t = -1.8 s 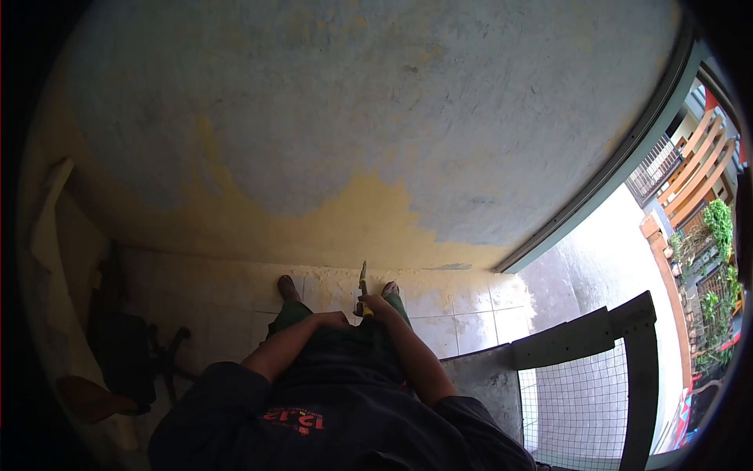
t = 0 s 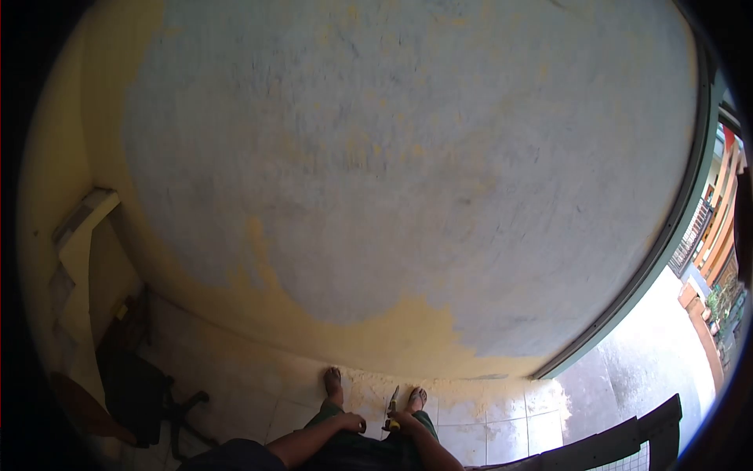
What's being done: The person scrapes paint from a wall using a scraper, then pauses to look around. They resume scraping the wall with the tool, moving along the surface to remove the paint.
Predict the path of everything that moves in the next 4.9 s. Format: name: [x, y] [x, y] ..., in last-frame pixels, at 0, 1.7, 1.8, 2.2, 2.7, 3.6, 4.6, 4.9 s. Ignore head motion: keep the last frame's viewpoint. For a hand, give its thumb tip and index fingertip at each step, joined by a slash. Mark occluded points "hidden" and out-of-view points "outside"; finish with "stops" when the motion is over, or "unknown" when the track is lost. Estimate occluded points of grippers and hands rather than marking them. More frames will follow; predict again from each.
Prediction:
paint scraper with yellow and black handle: [392, 413] [392, 412] [392, 410] [392, 412] [392, 414] [393, 404] [368, 371] [375, 331]
left hand: [363, 434]/[364, 431] [253, 439]/[212, 448] outside unknown
right hand: [386, 413]/[385, 415] [382, 414]/[380, 417] [384, 421]/[384, 421] [386, 412]/[384, 417] [381, 421]/[381, 417] [385, 408]/[387, 404] [359, 379]/[366, 366] [357, 322]/[367, 332]

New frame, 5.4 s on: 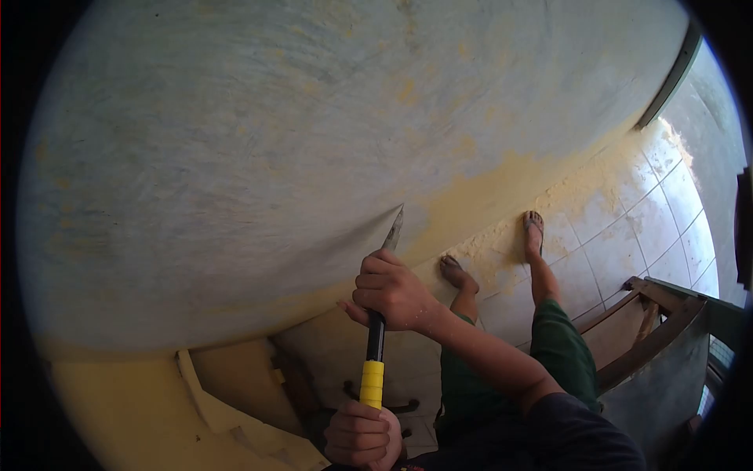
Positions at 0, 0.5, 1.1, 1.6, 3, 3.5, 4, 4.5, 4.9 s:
paint scraper with yellow and black handle: [376, 331] [375, 329] [380, 333] [386, 323] [480, 444] [458, 459] [453, 464] [448, 466] [441, 465]
left hand: outside/[382, 450] [357, 446]/[382, 429] [359, 443]/[392, 427] [358, 437]/[392, 416] outside outside stops
right hand: [344, 305]/[374, 307] [351, 293]/[376, 297] [365, 289]/[379, 296] [374, 284]/[386, 291] unknown

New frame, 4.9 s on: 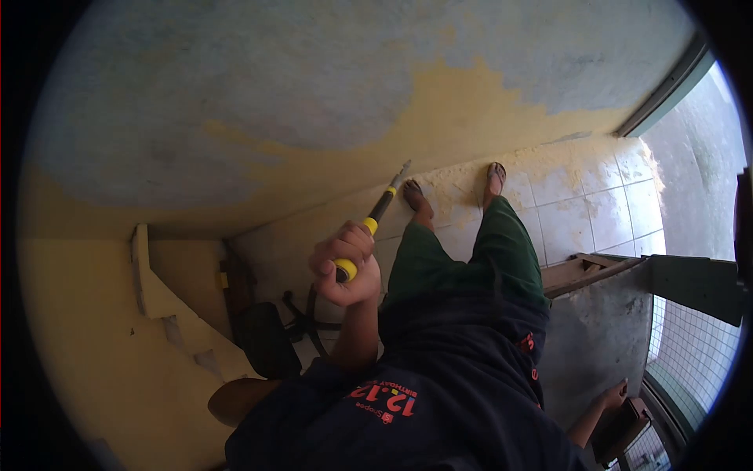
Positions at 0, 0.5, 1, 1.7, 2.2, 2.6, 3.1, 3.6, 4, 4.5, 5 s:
paint scraper with yellow and black handle: [379, 210] [418, 153] [345, 85] [344, 75] [352, 79] [365, 85] [366, 92] [371, 91] [378, 90] [384, 88] [388, 86]
left hand: [329, 266]/[355, 265] [374, 211]/[397, 220] [313, 118]/[340, 141] [290, 103]/[293, 95] [295, 139]/[301, 126] [313, 133]/[315, 128] [322, 136]/[321, 127] [337, 137]/[335, 131] [349, 137]/[345, 130] [356, 134]/[351, 125] [359, 129]/[358, 118]
right hand: [626, 377]/[621, 378] [453, 178]/[446, 186] [400, 155]/[398, 155] [341, 70]/[359, 71] [348, 67]/[356, 82] [359, 77]/[370, 88] [359, 87]/[370, 94] [361, 88]/[375, 96] [368, 88]/[382, 96] [368, 89]/[383, 96] [371, 85]/[387, 93]

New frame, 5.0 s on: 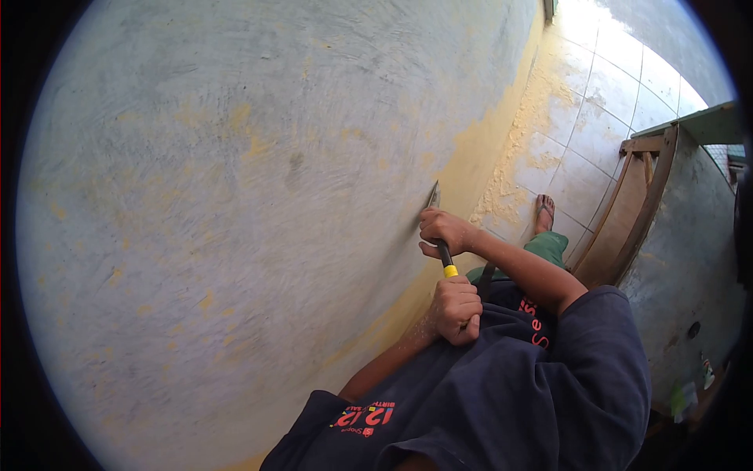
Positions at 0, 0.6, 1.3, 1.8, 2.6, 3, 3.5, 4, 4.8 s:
paint scraper with yellow and black handle: [445, 253] [445, 251] [448, 248] [437, 256] [430, 242] [437, 241] [439, 242] [438, 244] [435, 248]
left hand: [476, 322]/[469, 318] [478, 323]/[470, 318] [486, 321]/[477, 317] [463, 328]/[455, 323] [456, 308]/[449, 305] [466, 300]/[459, 298] [467, 303]/[460, 300] [468, 307]/[460, 302] [461, 312]/[453, 308]

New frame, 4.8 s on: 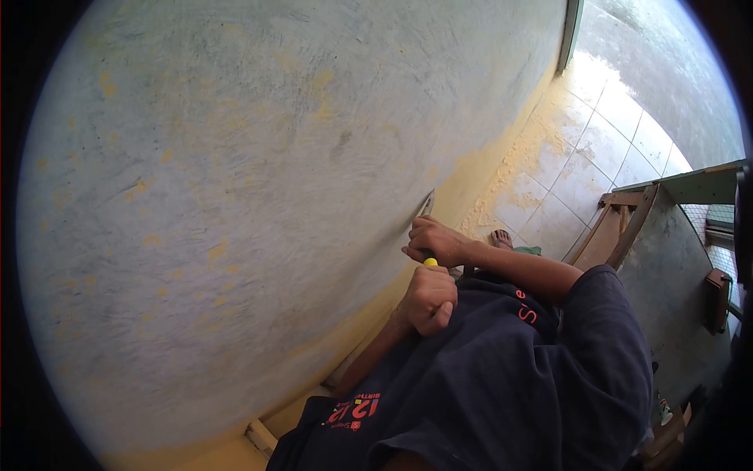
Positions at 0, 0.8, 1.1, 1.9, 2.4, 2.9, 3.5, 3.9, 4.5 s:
paint scraper with yellow and black handle: [428, 252] [429, 250] [430, 250] [431, 249] [437, 248] [439, 247] stops
left hand: [449, 310]/[442, 307] [451, 304]/[444, 301] [451, 305]/[443, 301] [452, 302]/[444, 298] [458, 301]/[453, 297] [461, 299]/[455, 293] [463, 299]/[455, 294] [462, 296]/[456, 292] [465, 293]/[457, 288]
right hand: [405, 254]/[424, 255] [406, 252]/[424, 253] [406, 253]/[424, 254] [408, 250]/[427, 250] [413, 250]/[433, 249] [416, 249]/[434, 247] stops

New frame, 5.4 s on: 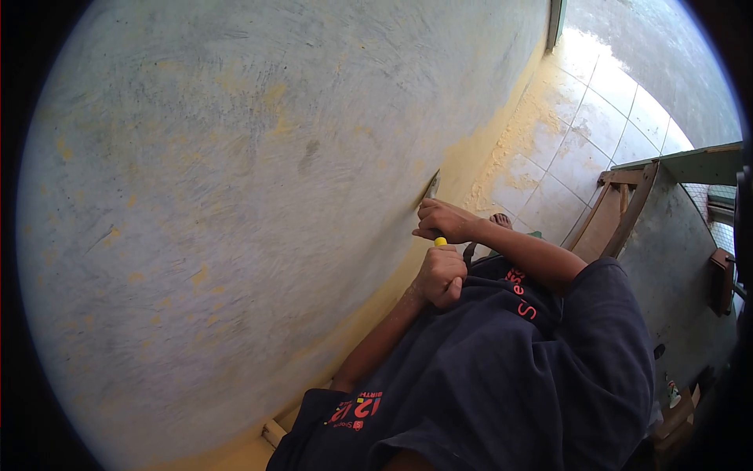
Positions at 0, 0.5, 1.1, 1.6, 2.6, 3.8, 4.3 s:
paint scraper with yellow and black handle: [438, 233] [439, 232] [442, 227] [443, 228] [430, 244] [452, 207] [454, 203]
left hand: [460, 285]/[453, 280] [463, 285]/[455, 280] [463, 279]/[458, 274] [467, 278]/[461, 275] [452, 293]/[430, 286] [479, 252]/[472, 250] [488, 246]/[479, 244]
right hand: [415, 236]/[435, 233] [417, 235]/[435, 233] [419, 231]/[437, 228] [420, 232]/[438, 228] [416, 227]/[428, 217] [429, 204]/[442, 199] [431, 203]/[444, 199]

